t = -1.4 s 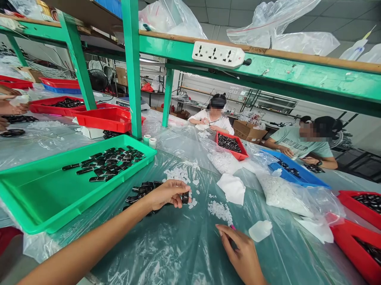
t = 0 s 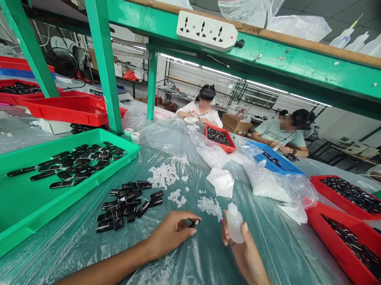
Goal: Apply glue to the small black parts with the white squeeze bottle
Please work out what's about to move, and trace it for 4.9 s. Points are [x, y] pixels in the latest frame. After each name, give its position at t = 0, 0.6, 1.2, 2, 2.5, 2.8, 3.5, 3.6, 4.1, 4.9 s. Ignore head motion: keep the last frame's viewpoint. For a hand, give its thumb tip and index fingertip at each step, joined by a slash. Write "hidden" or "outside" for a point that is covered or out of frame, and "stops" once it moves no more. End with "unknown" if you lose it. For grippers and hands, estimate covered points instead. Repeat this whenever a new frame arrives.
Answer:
white squeeze bottle: [235, 223] [221, 229] [222, 233] [222, 237] [222, 237] [220, 237] [222, 237] [222, 237] [221, 236] [223, 233]
left hand: [198, 230]/[203, 222] [196, 229]/[203, 222] [194, 232]/[203, 225] [195, 234]/[202, 228] [197, 233]/[204, 230] [196, 235]/[202, 229] [198, 236]/[201, 231] stops
right hand: [242, 222]/[227, 216] [225, 222]/[217, 221] [222, 229]/[220, 226] [220, 235]/[219, 229] [219, 234]/[220, 230] [219, 234]/[218, 229] [223, 232]/[220, 229] [222, 233]/[219, 230] [220, 233]/[219, 229] [226, 226]/[219, 226]

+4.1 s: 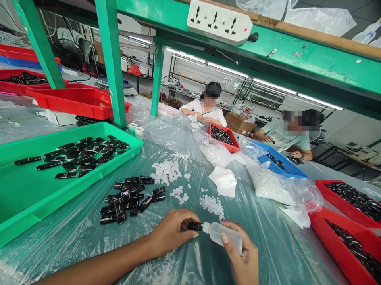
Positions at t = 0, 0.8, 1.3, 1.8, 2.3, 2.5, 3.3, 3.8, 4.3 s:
white squeeze bottle: [223, 235] [225, 232] [224, 234] [223, 241] [222, 241] [222, 238] [221, 245] [223, 236] [222, 241]
right hand: [223, 233]/[222, 228] [229, 226]/[221, 226] [227, 226]/[221, 225] [220, 241]/[221, 232] [221, 238]/[221, 233] [221, 237]/[221, 231] [217, 244]/[219, 234] [226, 229]/[220, 228] [220, 241]/[221, 232]

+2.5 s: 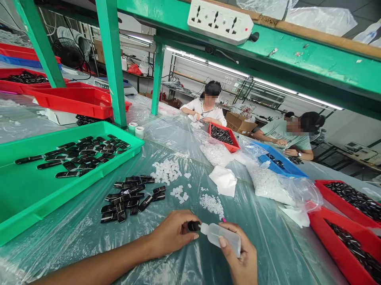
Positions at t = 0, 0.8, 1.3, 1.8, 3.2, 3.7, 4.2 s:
white squeeze bottle: [222, 237] [220, 243] [223, 235] [222, 240] [240, 218] [243, 219] [243, 219]
pink-handled pick tool: [224, 222] [224, 222] [224, 222] [224, 222] [224, 222] [224, 222] [233, 222]
left hand: [198, 236]/[203, 229] [200, 237]/[197, 231] [202, 236]/[198, 226] [200, 236]/[197, 228] [200, 234]/[204, 230] [200, 232]/[205, 230] [201, 237]/[207, 235]
right hand: [221, 236]/[220, 229] [216, 243]/[219, 233] [226, 228]/[220, 227] [219, 239]/[221, 231] [236, 218]/[241, 218] [240, 225]/[243, 233] [233, 230]/[232, 232]

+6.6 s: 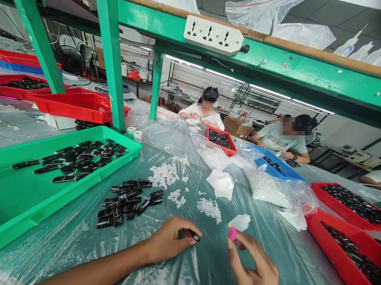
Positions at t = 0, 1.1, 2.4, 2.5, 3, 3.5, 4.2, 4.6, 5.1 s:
pink-handled pick tool: [233, 234] [231, 244] stops
small black part: [192, 235] [195, 247] [193, 245] [194, 243] [196, 236] [197, 233] [194, 228] stops
tiny translucent white piece: hidden hidden [188, 199] [196, 202] [210, 224] [203, 229] [200, 224] [202, 227] [201, 228]
left hand: [195, 239]/[204, 238] [196, 252]/[201, 248] [198, 252]/[202, 248] [199, 251]/[202, 248] [202, 242]/[202, 241] [203, 240]/[203, 246] [202, 231]/[200, 244] [202, 233]/[203, 243] [202, 233]/[201, 241]
right hand: [229, 239]/[226, 231] [189, 206]/[178, 200] [192, 201]/[185, 196] [201, 204]/[193, 198] [216, 222]/[211, 219] [205, 234]/[204, 231] [205, 233]/[199, 220] [212, 225]/[206, 218] [227, 231]/[221, 231]

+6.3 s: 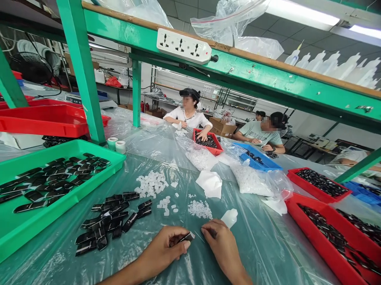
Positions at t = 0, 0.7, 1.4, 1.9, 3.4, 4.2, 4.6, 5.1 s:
small black part: [145, 204] [145, 204] [145, 204] [145, 204] [145, 204] [149, 201] [166, 201] [163, 197]
left hand: [193, 241]/[193, 248] [193, 242]/[193, 250] [194, 247]/[200, 253] [193, 243]/[196, 259] [118, 170]/[115, 156] [154, 206]/[153, 202] [172, 189]/[176, 192] [171, 200]/[174, 193]
right hand: [207, 227]/[203, 234] [204, 225]/[201, 231] [199, 237]/[195, 241] [197, 237]/[193, 237] [200, 230]/[200, 242] [199, 233]/[199, 244] [205, 230]/[205, 241] [214, 229]/[215, 237]

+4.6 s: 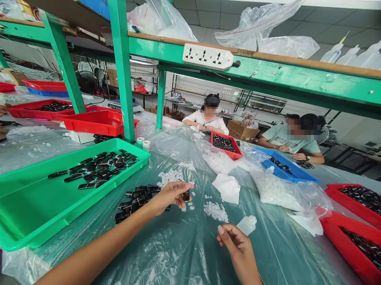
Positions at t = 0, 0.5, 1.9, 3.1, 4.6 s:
white squeeze bottle: [246, 226] [246, 226] [246, 226] [246, 225] [221, 231]
small black part: [186, 195] [183, 191] [167, 206] stops
left hand: [191, 184]/[194, 188] [190, 194]/[192, 189] [156, 212]/[157, 208] [204, 226]/[204, 222] [199, 233]/[201, 225]
right hand: [220, 227]/[220, 239] [230, 228]/[231, 237] [215, 239]/[217, 247] [261, 234]/[255, 220] [226, 225]/[218, 226]

